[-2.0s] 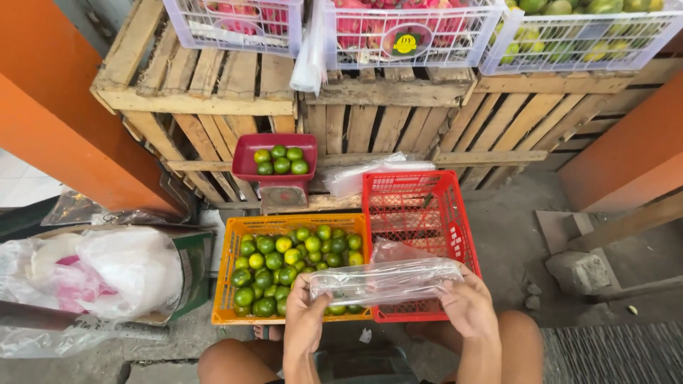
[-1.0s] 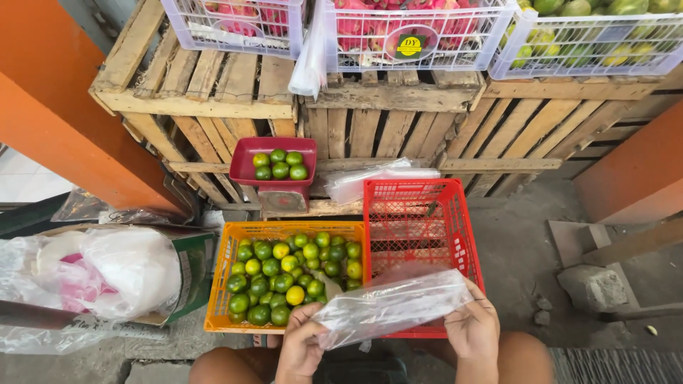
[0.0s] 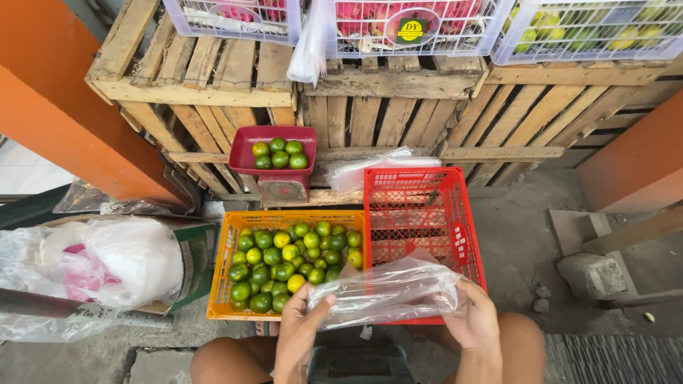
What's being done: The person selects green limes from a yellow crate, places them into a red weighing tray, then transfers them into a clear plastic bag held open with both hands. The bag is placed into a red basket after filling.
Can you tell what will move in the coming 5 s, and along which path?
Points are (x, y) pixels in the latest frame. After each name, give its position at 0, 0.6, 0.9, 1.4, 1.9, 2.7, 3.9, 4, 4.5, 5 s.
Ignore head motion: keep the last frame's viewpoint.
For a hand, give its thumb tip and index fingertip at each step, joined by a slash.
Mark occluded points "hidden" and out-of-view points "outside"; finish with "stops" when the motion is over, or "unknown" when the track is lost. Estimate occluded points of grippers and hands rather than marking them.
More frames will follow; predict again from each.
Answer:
clear plastic bag: (384, 292) (387, 299) (376, 292) (371, 251) (376, 269) (372, 291) (373, 264) (367, 277) (367, 289) (381, 246)
left hand: (332, 296)/(320, 302) (324, 314)/(309, 304) (312, 310)/(298, 299) (301, 304)/(290, 289) (308, 303)/(301, 274) (308, 293)/(307, 297) (313, 299)/(302, 288) (316, 293)/(301, 286) (308, 308)/(297, 309) (291, 290)/(289, 306)
right hand: (452, 280)/(447, 280) (462, 278)/(447, 283) (447, 305)/(440, 283) (440, 282)/(454, 265) (436, 287)/(446, 265) (434, 277)/(430, 267) (444, 301)/(449, 269) (431, 303)/(431, 269) (428, 286)/(418, 283) (450, 270)/(454, 264)

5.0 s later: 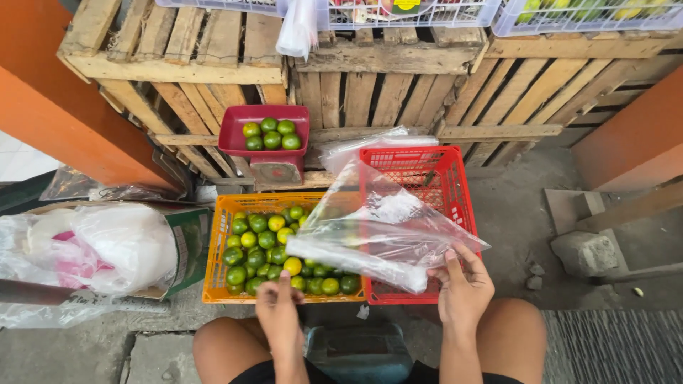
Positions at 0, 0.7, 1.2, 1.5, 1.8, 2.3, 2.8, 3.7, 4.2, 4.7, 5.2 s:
clear plastic bag: (379, 229) (371, 252) (371, 236) (390, 245) (383, 247) (372, 251) (368, 235) (365, 230) (356, 240) (369, 238) (368, 248)
left hand: (288, 274)/(286, 291) (337, 274)/(342, 271) (366, 285)/(350, 262) (366, 277)/(355, 268) (356, 273)/(353, 253) (362, 275)/(360, 254) (368, 274)/(360, 267) (334, 269)/(329, 246) (320, 269)/(309, 249) (312, 276)/(298, 261) (301, 258)/(298, 266)
right hand: (449, 253)/(453, 246) (410, 261)/(415, 253) (422, 257)/(423, 248) (392, 269)/(401, 256) (381, 273)/(379, 268) (389, 276)/(384, 278) (396, 270)/(393, 265) (377, 287)/(378, 290) (370, 291)/(371, 291) (405, 287)/(398, 258) (444, 276)/(439, 251)

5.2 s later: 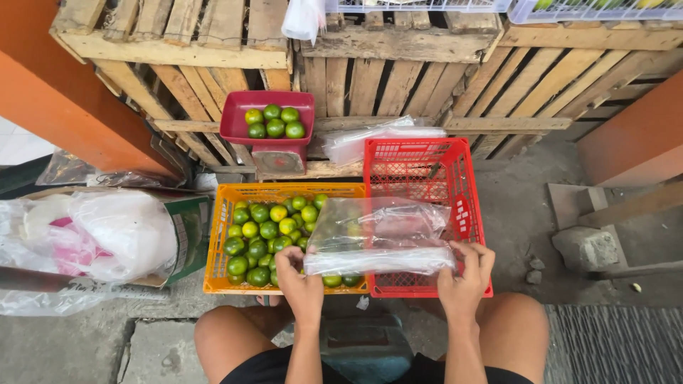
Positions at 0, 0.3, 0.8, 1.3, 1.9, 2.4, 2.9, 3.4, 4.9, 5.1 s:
clear plastic bag: (379, 241) (385, 246) (403, 264) (405, 288) (394, 281) (394, 263) (418, 262) (430, 259) (417, 269) (417, 269)
left hand: (310, 250)/(307, 257) (330, 281)/(314, 255) (345, 282)/(337, 271) (356, 291)/(349, 313) (335, 263)/(333, 269) (344, 271)/(331, 253) (402, 272)/(399, 247) (423, 278)/(419, 255) (313, 262)/(295, 243) (311, 262)/(295, 244)
right hand: (455, 270)/(451, 246) (456, 264)/(458, 247) (463, 266)/(471, 250) (471, 271)/(463, 267) (467, 258)/(456, 269) (461, 269)/(463, 239) (479, 262)/(492, 241) (432, 275)/(436, 250) (336, 197)/(334, 185) (307, 143)/(312, 133)

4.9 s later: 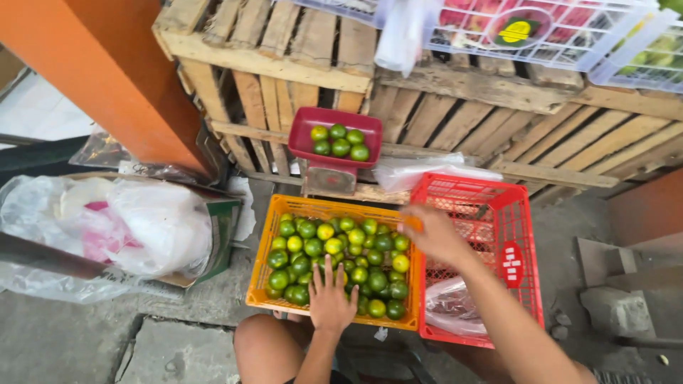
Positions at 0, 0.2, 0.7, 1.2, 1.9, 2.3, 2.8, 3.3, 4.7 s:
green lime: (360, 153) (360, 153) (361, 147) (361, 153) (401, 160) (478, 282) (448, 300) (437, 302) (445, 311)
green lime: (340, 148) (340, 148) (340, 148) (340, 148) (340, 148) (340, 148) (340, 148) (340, 148) (414, 187)
left hand: (358, 287)/(339, 264) (356, 287)/(340, 265) (355, 287)/(341, 268) (353, 287)/(340, 268) (352, 286)/(340, 266) (349, 288)/(337, 266) (346, 294)/(338, 269) (348, 292)/(339, 268) (350, 287)/(340, 265)
right hand: (401, 226)/(398, 213) (375, 167)/(378, 158) (356, 153)/(369, 147) (355, 155)/(367, 143) (406, 160)/(414, 149) (479, 257)/(475, 270) (439, 307)/(443, 295) (444, 302)/(439, 295) (405, 196)/(413, 177)

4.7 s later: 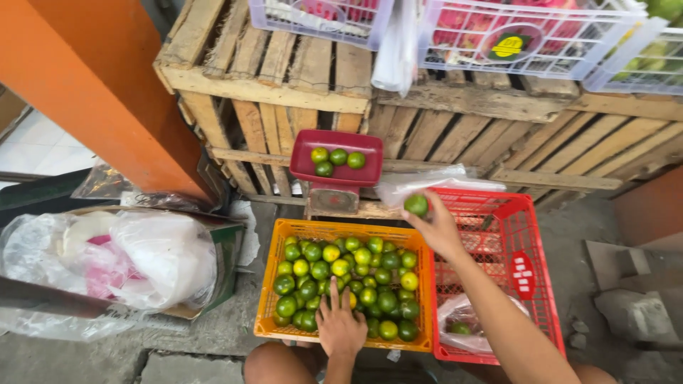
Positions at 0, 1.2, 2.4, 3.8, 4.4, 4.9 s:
green lime: (416, 206) (480, 332) stops
green lime: (355, 160) (355, 160) (358, 152) (454, 315) hidden hidden
right hand: (407, 215)/(414, 196) (474, 320)/(464, 309) (353, 162)/(357, 146) (462, 321)/(456, 310) (362, 186)/(360, 171) (337, 166)/(333, 148)

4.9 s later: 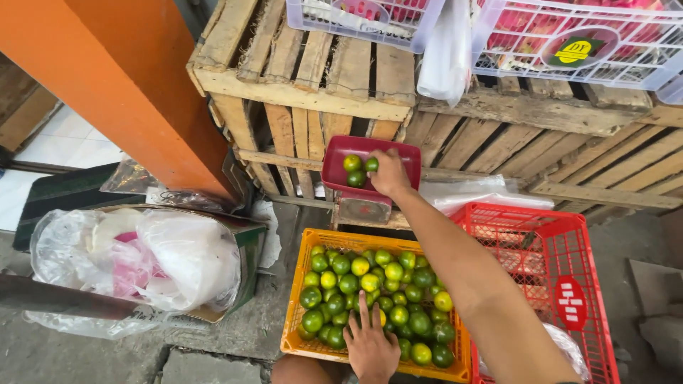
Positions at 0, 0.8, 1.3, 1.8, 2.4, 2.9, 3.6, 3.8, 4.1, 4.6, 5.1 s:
green lime: (371, 164) (560, 349) (521, 342) (521, 342) (521, 342) (521, 342) (521, 342) (521, 342) hidden hidden hidden
dark green lime: (356, 178) (356, 178) (356, 178) (356, 178) (355, 175) (416, 202) (538, 356) (533, 357) hidden hidden hidden
right hand: (371, 176)/(368, 156) (550, 348)/(554, 334) (555, 358)/(545, 342) (480, 272)/(476, 264) (347, 180)/(366, 175) (404, 202)/(406, 202) (532, 361)/(527, 341) (533, 363)/(527, 340) (516, 328)/(510, 317) (380, 192)/(375, 178) (350, 173)/(345, 151)

